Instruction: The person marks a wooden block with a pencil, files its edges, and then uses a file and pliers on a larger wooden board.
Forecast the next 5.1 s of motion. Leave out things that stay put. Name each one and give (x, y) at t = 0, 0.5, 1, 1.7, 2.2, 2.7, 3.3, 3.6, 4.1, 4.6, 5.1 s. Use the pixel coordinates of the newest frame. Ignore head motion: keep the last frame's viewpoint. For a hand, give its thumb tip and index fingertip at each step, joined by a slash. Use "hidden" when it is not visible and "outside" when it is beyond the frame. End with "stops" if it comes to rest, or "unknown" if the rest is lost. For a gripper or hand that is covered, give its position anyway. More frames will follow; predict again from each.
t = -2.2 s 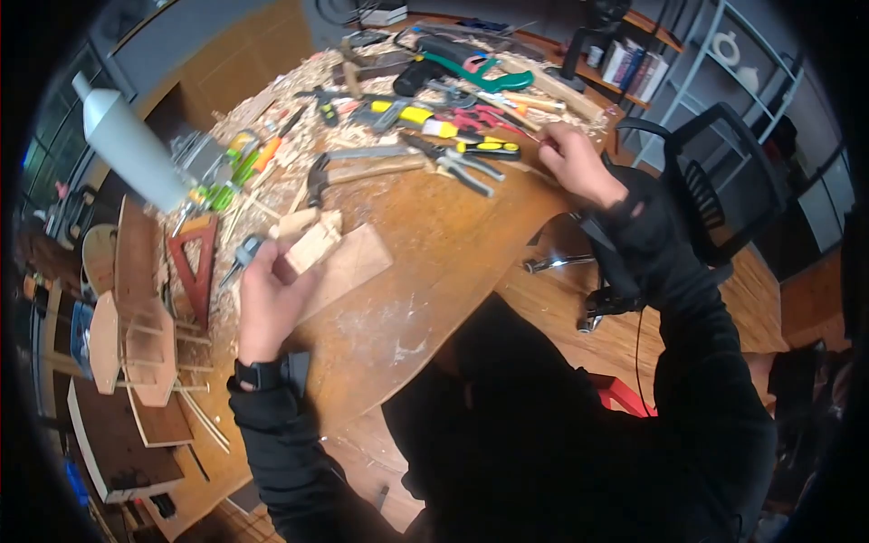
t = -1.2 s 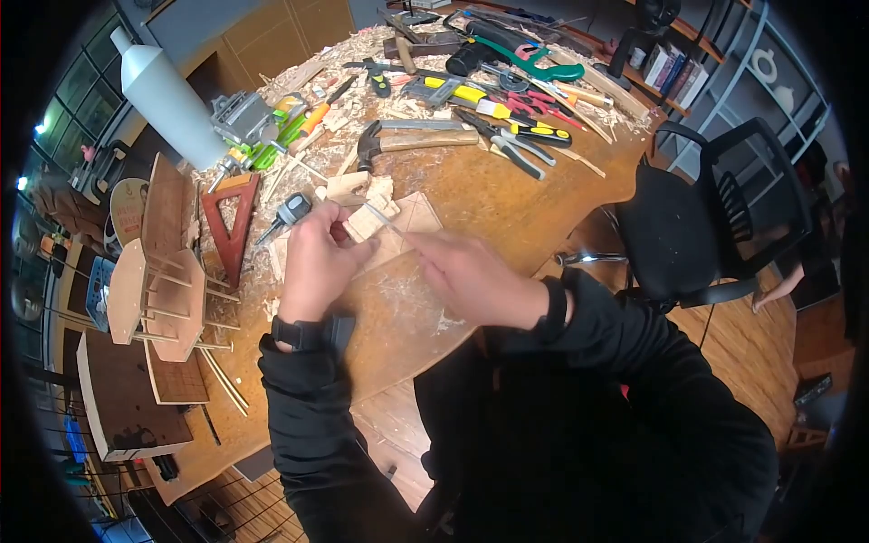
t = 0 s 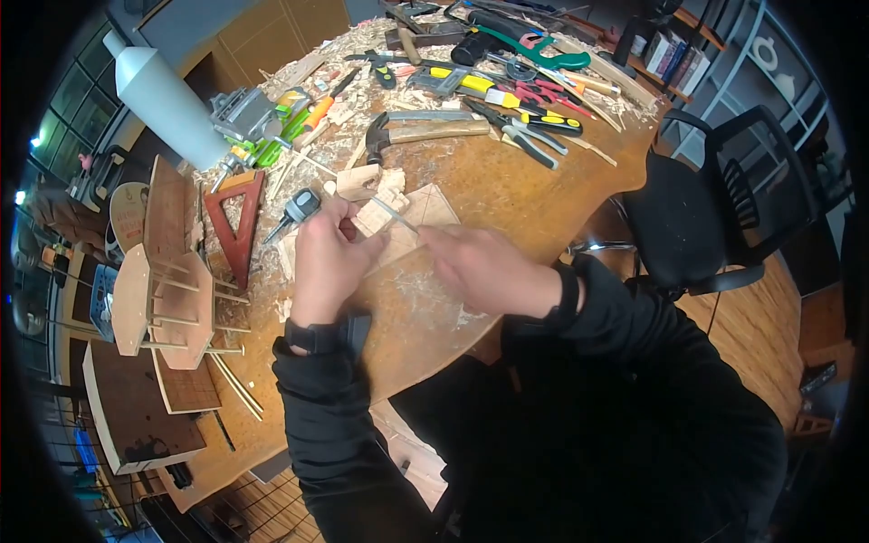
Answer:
small pale wooden block: (377, 212) (376, 211) (377, 209) (387, 207) (387, 207) (394, 207) stops
needle file with red handle: (410, 227) (407, 226) (484, 229) (545, 170) (512, 171) (411, 213) (414, 225) (443, 209) (459, 199) (464, 203) (461, 206)
left hand: (379, 236)/(357, 224) (381, 235)/(357, 220) (380, 232)/(355, 217) (408, 183)/(423, 130) (369, 239)/(347, 203) (392, 239)/(370, 222) (396, 235)/(375, 223) (397, 235)/(373, 206) (476, 239)/(495, 197) (484, 265)/(506, 228) (463, 287)/(485, 244)
right hand: (441, 263)/(431, 237) (433, 259)/(417, 232) (505, 255)/(490, 226) (559, 203)/(544, 186) (531, 191)/(516, 171) (442, 242)/(419, 218) (443, 249)/(417, 225) (466, 236)/(446, 214) (480, 222)/(467, 208) (481, 226)/(467, 213) (478, 228)/(462, 213)

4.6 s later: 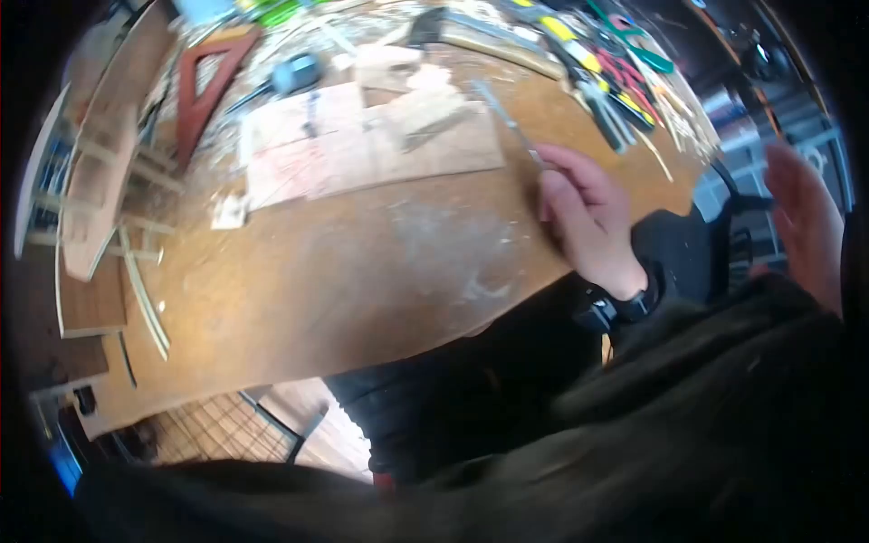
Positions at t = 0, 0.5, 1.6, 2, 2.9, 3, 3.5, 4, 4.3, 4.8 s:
small pale wooden block: (428, 115) (428, 115) (425, 104) (386, 82) (399, 93) (400, 94) (397, 103) (388, 97) stops
needle file with red handle: (524, 140) (529, 141) (546, 146) (535, 145) (520, 157) (520, 155) (520, 155) (528, 158) (529, 164) (523, 165)
left hand: (564, 248)/(623, 204) (534, 280)/(606, 219) (447, 118)/(424, 70) (422, 95)/(400, 45) (442, 111)/(408, 59) (445, 111)/(408, 64) (441, 118)/(405, 73) (435, 114)/(401, 73) (426, 123)/(406, 77) (433, 117)/(409, 76)
right hand: (538, 181)/(521, 155) (543, 183)/(522, 152) (567, 186)/(546, 152) (560, 196)/(544, 156) (548, 205)/(532, 161) (549, 203)/(532, 160) (547, 204)/(528, 157) (556, 204)/(535, 163) (553, 209)/(537, 164) (550, 215)/(533, 171)

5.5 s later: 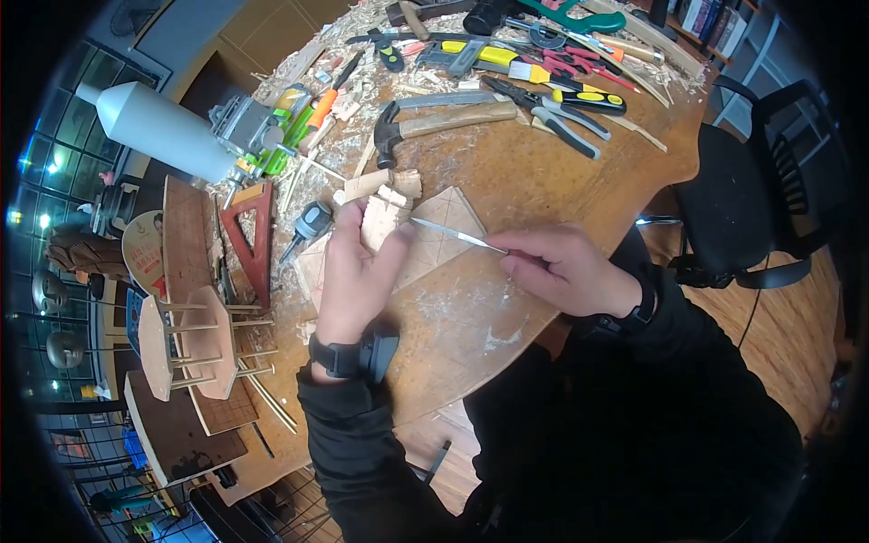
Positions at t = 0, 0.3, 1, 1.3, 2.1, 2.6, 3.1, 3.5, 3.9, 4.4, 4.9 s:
left hand: (408, 226)/(387, 195) (407, 229)/(391, 201) (410, 230)/(397, 204) (411, 229)/(397, 205) (410, 234)/(401, 207) (414, 233)/(395, 211) stops

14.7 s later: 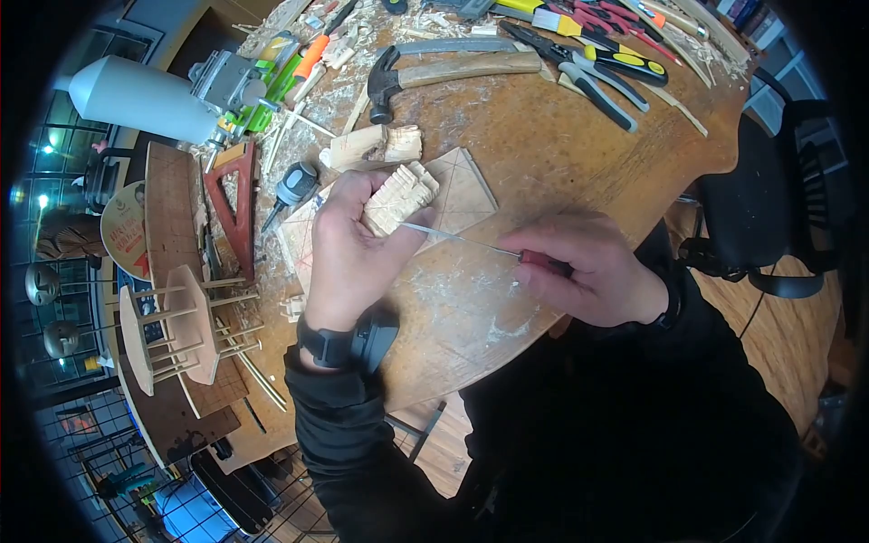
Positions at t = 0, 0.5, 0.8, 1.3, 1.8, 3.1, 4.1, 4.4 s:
needle file with red handle: (486, 246) (490, 246) (491, 247) (485, 258) (489, 279) (498, 225) (471, 238) (456, 227)
right hand: (524, 272)/(504, 243) (524, 271)/(504, 242) (525, 273)/(505, 242) (527, 279)/(506, 248) (533, 286)/(511, 251) (531, 243)/(520, 224) (495, 267)/(486, 250) (486, 272)/(478, 258)

